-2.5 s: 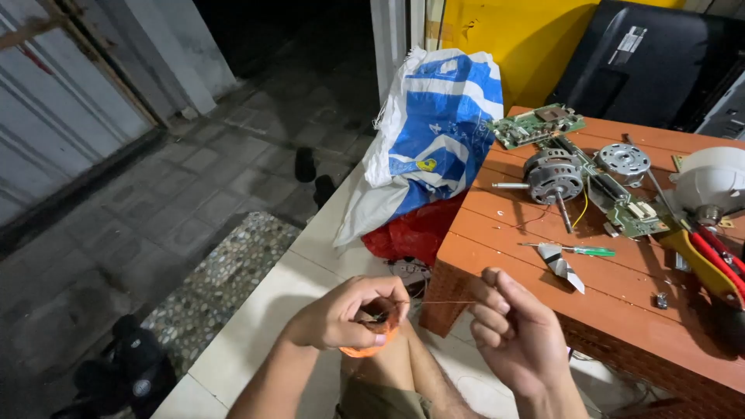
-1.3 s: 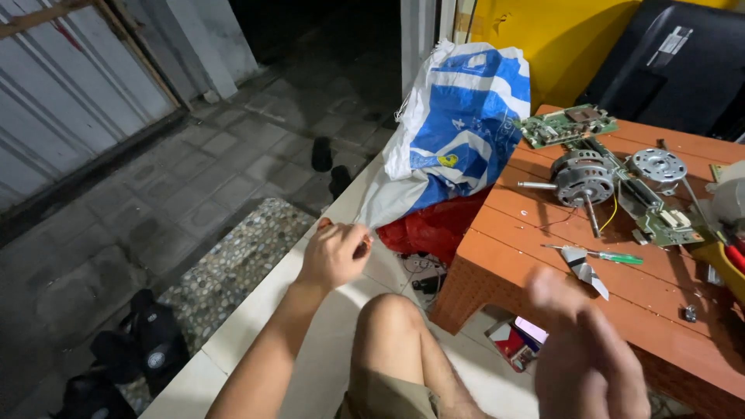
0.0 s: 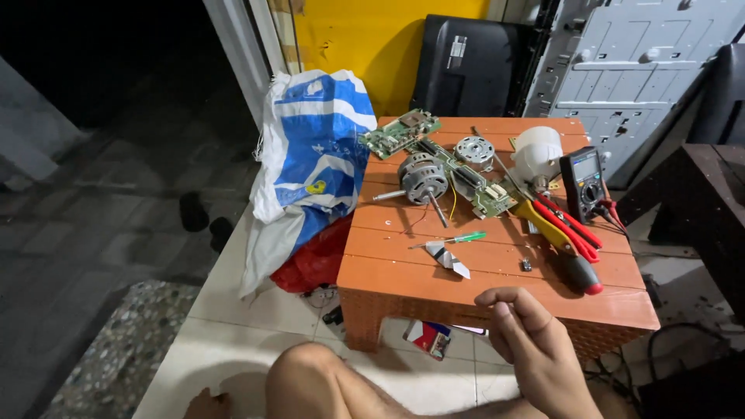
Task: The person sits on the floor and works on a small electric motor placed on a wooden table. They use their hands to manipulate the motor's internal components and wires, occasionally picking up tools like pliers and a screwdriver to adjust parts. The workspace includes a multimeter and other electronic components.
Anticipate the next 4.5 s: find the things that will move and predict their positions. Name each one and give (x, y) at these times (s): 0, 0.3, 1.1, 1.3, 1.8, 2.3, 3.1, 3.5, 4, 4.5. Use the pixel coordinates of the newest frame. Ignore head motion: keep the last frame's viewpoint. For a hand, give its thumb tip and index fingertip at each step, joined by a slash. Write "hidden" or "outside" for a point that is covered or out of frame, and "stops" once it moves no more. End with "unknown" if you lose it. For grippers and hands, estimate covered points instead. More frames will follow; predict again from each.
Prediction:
gray electric motor with shaft: (423, 179) (423, 179) (423, 179) (423, 179) (423, 179) (427, 175) (416, 180) (420, 193) stops
right hand: (499, 306)/(480, 308) (487, 301)/(468, 302) (494, 409)/(478, 409) (519, 380)/(504, 391) (527, 328)/(498, 277) (477, 223)/(471, 228) (456, 175)/(460, 174) (457, 154)/(457, 153) stops

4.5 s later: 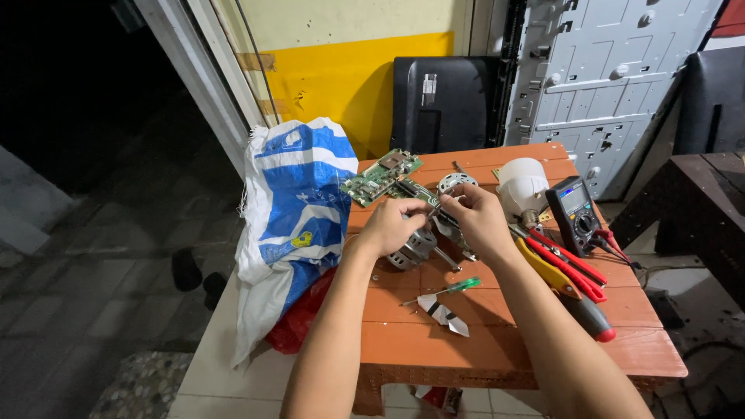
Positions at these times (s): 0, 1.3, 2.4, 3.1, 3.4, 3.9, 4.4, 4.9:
left hand: (433, 219)/(436, 216) (423, 212)/(420, 208) (422, 212)/(419, 198) (428, 215)/(429, 207) (433, 227)/(439, 216) (431, 225)/(440, 220) (430, 224)/(439, 220) (429, 217)/(437, 205)
right hand: (442, 201)/(441, 202) (444, 208)/(448, 209) (434, 211)/(438, 211) (436, 215)/(435, 216) (447, 208)/(446, 212) (446, 196)/(447, 201) (442, 197)/(451, 196) (443, 231)/(455, 235)

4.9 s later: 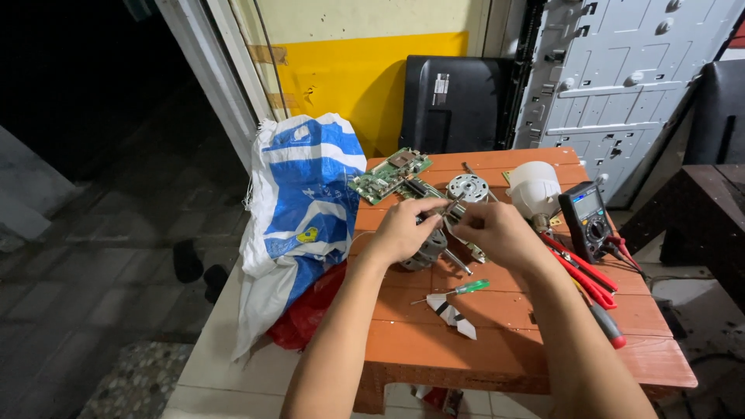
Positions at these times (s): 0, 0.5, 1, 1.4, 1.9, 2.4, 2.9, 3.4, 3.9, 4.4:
gray electric motor with shaft: (425, 249) (426, 250) (429, 253) (441, 236) (428, 227) stops
left hand: (442, 217)/(449, 205) (444, 222)/(447, 213) (460, 226)/(450, 224) (442, 228)/(446, 223) (446, 245)/(447, 242) (444, 249)/(443, 247) (443, 256)/(441, 254) stops
right hand: (455, 231)/(466, 235) (454, 208)/(455, 201) (459, 208)/(466, 213) (463, 206)/(472, 214) (465, 208)/(474, 230) (465, 250)/(471, 243) (468, 239)/(484, 247) (465, 250)/(476, 246) (461, 250)/(477, 248) (460, 253)/(476, 250)

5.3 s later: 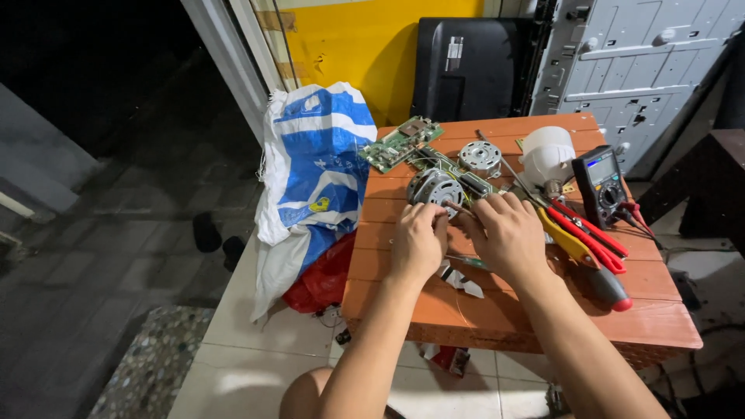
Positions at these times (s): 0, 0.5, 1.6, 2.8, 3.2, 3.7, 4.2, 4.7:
gray electric motor with shaft: (435, 193) (432, 191) (433, 171) stops
left hand: (443, 218)/(443, 217) (444, 215)/(443, 215) (450, 196)/(448, 196) (444, 198)/(443, 202) stops
right hand: (465, 217)/(481, 217) (465, 204)/(481, 212) (466, 170)/(480, 184) (467, 177)/(478, 185) (470, 175)/(486, 194) (464, 188)/(483, 197) (470, 180)/(484, 196) (467, 185)/(480, 193)

